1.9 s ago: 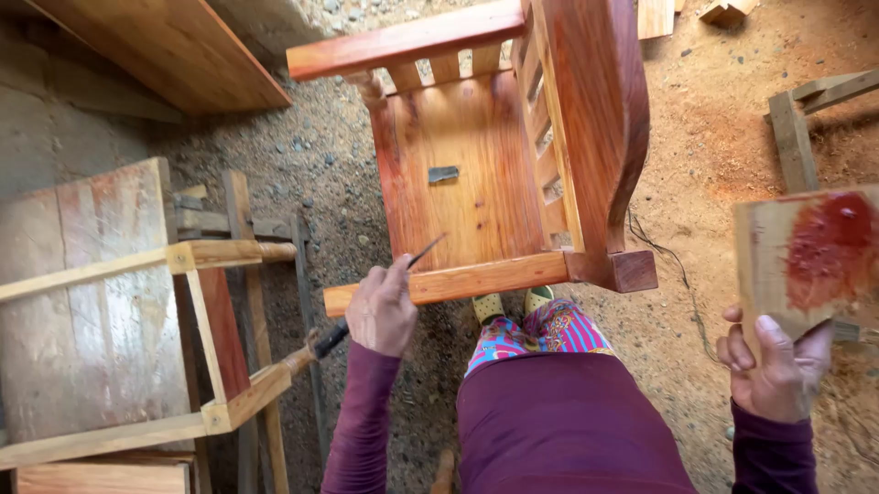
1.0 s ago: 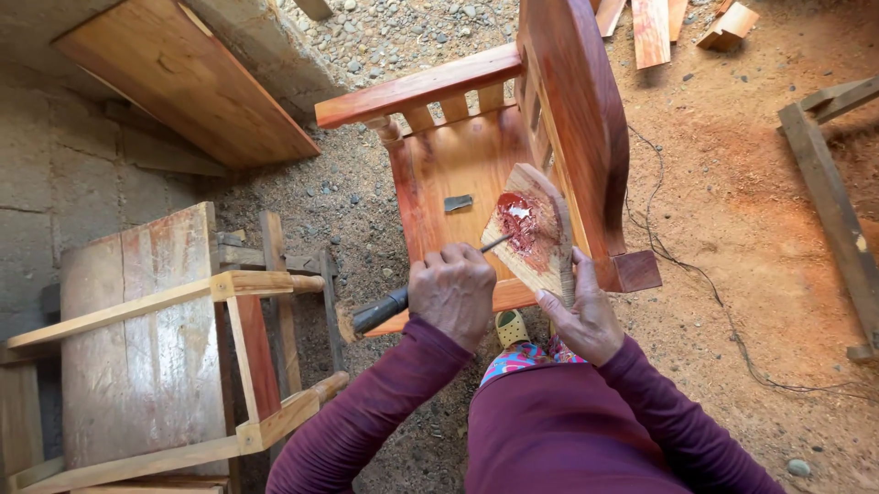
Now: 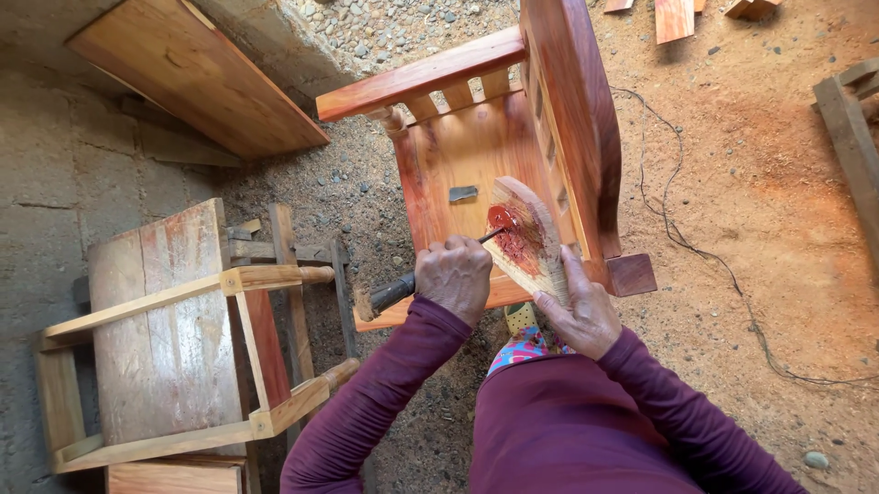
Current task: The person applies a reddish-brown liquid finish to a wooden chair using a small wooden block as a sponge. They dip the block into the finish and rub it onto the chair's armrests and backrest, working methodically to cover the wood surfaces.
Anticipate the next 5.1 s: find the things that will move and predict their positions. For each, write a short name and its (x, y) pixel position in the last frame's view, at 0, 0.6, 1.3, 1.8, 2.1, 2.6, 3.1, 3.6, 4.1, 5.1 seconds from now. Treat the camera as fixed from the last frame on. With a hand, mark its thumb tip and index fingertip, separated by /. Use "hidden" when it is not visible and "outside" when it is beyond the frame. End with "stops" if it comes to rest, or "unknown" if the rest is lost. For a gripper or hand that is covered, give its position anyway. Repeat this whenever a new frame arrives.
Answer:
narrow chisel with black handle: (433, 270) (437, 290) (519, 325) (558, 326) (561, 333) (552, 331) (566, 315) (570, 334) (572, 301) (573, 292)
small wooden block with red paste: (526, 239) (527, 245) (629, 277) (637, 285) (634, 284) (629, 282) stops
left hand: (467, 257)/(461, 256) (468, 280)/(464, 276) (538, 326)/(563, 288) (580, 331)/(613, 298) (571, 340)/(603, 303) (579, 333)/(598, 297) (594, 315)/(614, 278) (605, 330)/(606, 290) (611, 301)/(619, 270) (617, 288)/(610, 263)
right hand: (539, 294)/(568, 246) (545, 295)/(561, 252) (629, 346)/(655, 290) (639, 341)/(653, 305) (633, 336)/(644, 310) (630, 334)/(627, 317) (614, 336)/(605, 345) (604, 333)/(600, 349) stops

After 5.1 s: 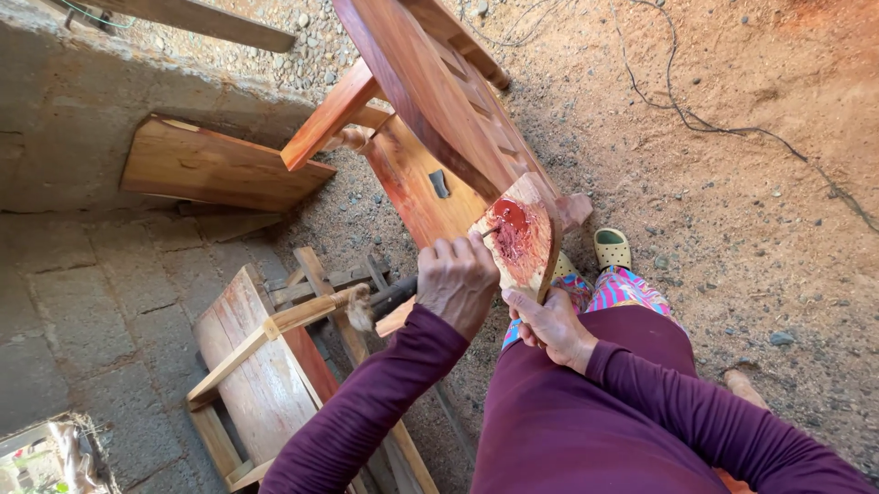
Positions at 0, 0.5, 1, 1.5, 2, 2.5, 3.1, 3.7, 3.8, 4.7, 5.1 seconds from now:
narrow chisel with black handle: (431, 277) (427, 294) (435, 288) (428, 272) (434, 303) (430, 284) (433, 300) (440, 296) (443, 300) (431, 273) (422, 275)
small wooden block with red paste: (522, 235) (517, 233) (514, 231) (512, 232) (512, 233) (510, 228) stops
left hand: (475, 258)/(463, 237) (467, 272)/(459, 246) (473, 264)/(467, 235) (461, 253)/(456, 229) (479, 278)/(471, 252) (471, 267)/(462, 235) (477, 285)/(475, 257) (479, 270)/(472, 241) (482, 277)/(475, 248) (470, 266)/(461, 261) (463, 277)/(456, 271)
right hand: (510, 292)/(516, 309) (507, 290)/(513, 310) (506, 290)/(511, 306) (504, 289)/(510, 302) (506, 293)/(510, 306) (506, 288)/(512, 303) (506, 288)/(514, 305) (507, 290)/(515, 304) (508, 290)/(515, 304) (494, 288)/(500, 295) (491, 287)/(497, 290)

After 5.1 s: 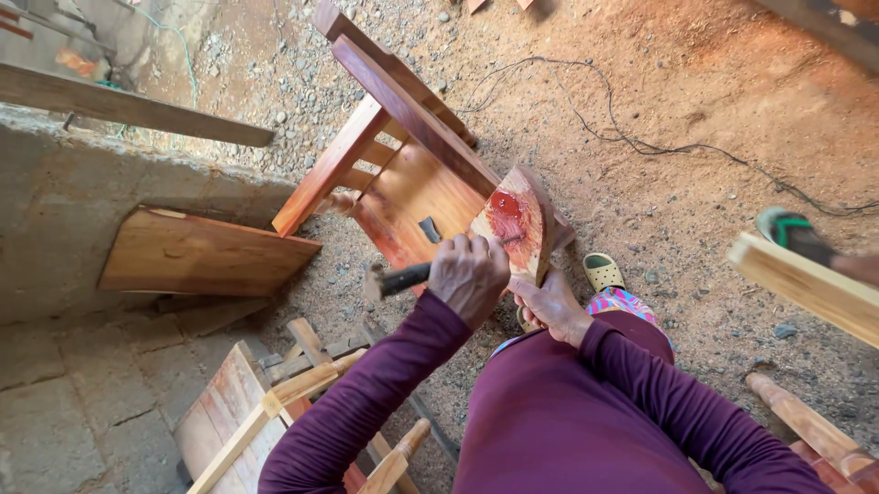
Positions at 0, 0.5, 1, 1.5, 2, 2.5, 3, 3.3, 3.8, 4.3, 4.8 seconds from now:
narrow chisel with black handle: (449, 266) (458, 247) (457, 266) (425, 235) (435, 231) (450, 260) (424, 245) (435, 265) (426, 276) (443, 264) (441, 275)
left hand: (490, 261)/(481, 255) (493, 232)/(481, 233) (493, 251)/(486, 236) (461, 227)/(453, 232) (468, 226)/(460, 233) (484, 252)/(475, 255) (462, 237)/(454, 239) (469, 252)/(464, 256) (468, 258)/(463, 250) (476, 243)/(469, 236) (484, 269)/(478, 262)

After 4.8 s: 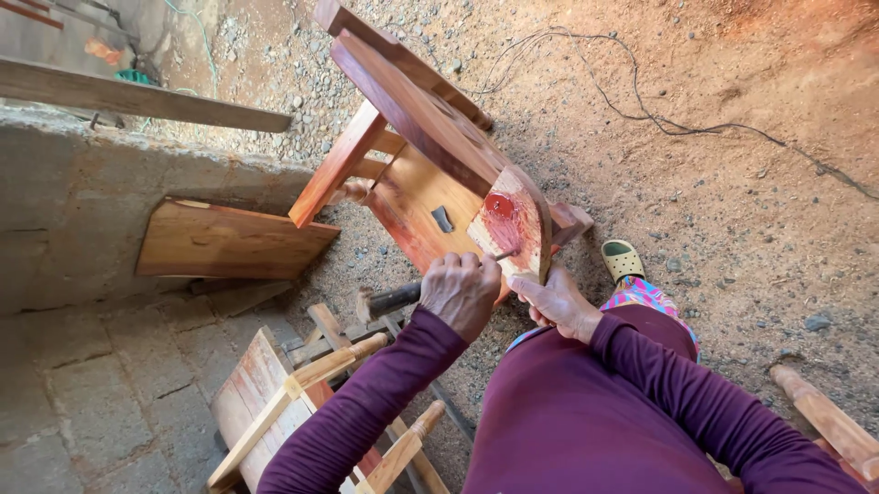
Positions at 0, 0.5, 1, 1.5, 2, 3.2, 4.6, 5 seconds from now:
narrow chisel with black handle: (441, 283) (426, 257) (451, 281) (425, 283) (434, 274) (451, 277) (452, 271) (475, 264)
small wooden block with red paste: (511, 225) (512, 224) (510, 223) (514, 222) (520, 222) (516, 221) (535, 210) (542, 214)
left hand: (483, 277)/(478, 269) (464, 240)/(457, 234) (483, 260)/(475, 251) (466, 266)/(475, 249) (452, 270)/(470, 235) (471, 266)/(479, 249) (465, 258)/(472, 262) (487, 244)/(491, 265)
right hand: (515, 279)/(518, 276) (515, 280)/(522, 279) (515, 281)/(522, 272) (520, 277)/(528, 286) (523, 273)/(529, 265) (515, 285)/(530, 235) (557, 258)/(580, 176) (574, 247)/(583, 181)

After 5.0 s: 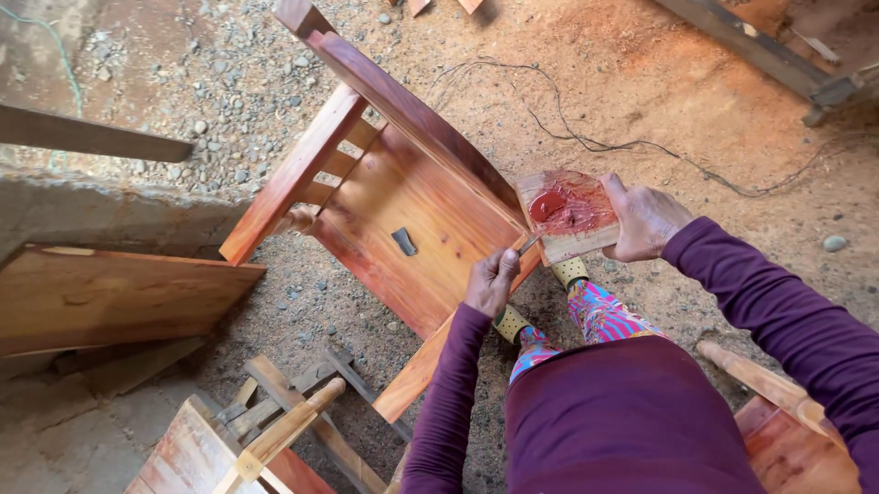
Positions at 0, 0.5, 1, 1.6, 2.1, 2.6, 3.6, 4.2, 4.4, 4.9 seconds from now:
narrow chisel with black handle: (497, 274) (504, 273) (507, 273) (508, 276) (489, 277) (502, 267) (489, 275) (498, 264) (498, 267) (473, 285)
left hand: (513, 251)/(512, 274) (524, 254)/(515, 276) (527, 255)/(519, 275) (525, 257)/(521, 278) (505, 261)/(507, 255) (518, 258)/(518, 252) (505, 264)/(506, 242) (513, 255)/(517, 235) (513, 258)/(516, 238) (494, 269)/(492, 249)

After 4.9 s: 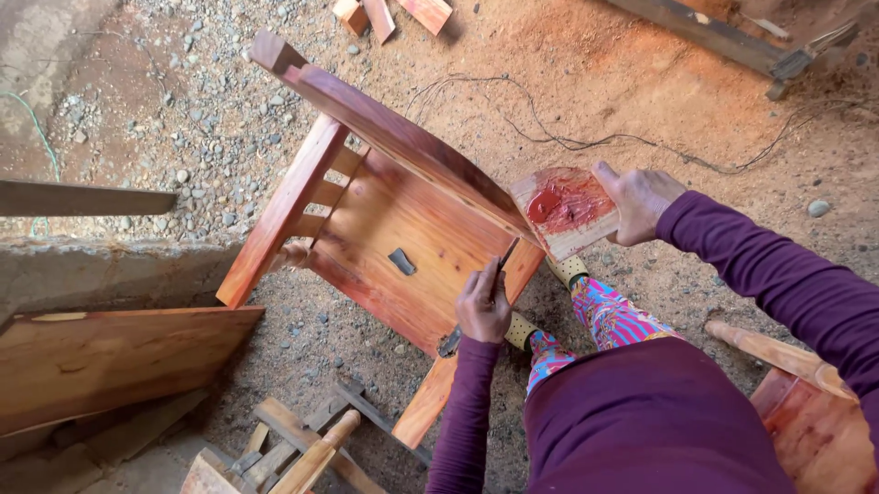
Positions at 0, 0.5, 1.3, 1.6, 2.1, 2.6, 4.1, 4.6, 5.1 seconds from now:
narrow chisel with black handle: (482, 295) (510, 299) (518, 303) (515, 303) (449, 323) (468, 246) (502, 306) (490, 301) (495, 301)
left hand: (501, 276)/(496, 256) (523, 297)/(524, 259) (536, 290)/(535, 269) (527, 289)/(528, 277) (483, 305)/(485, 285) (513, 239)/(503, 239) (530, 285)/(525, 281) (517, 279)/(509, 289) (520, 281)/(519, 275)

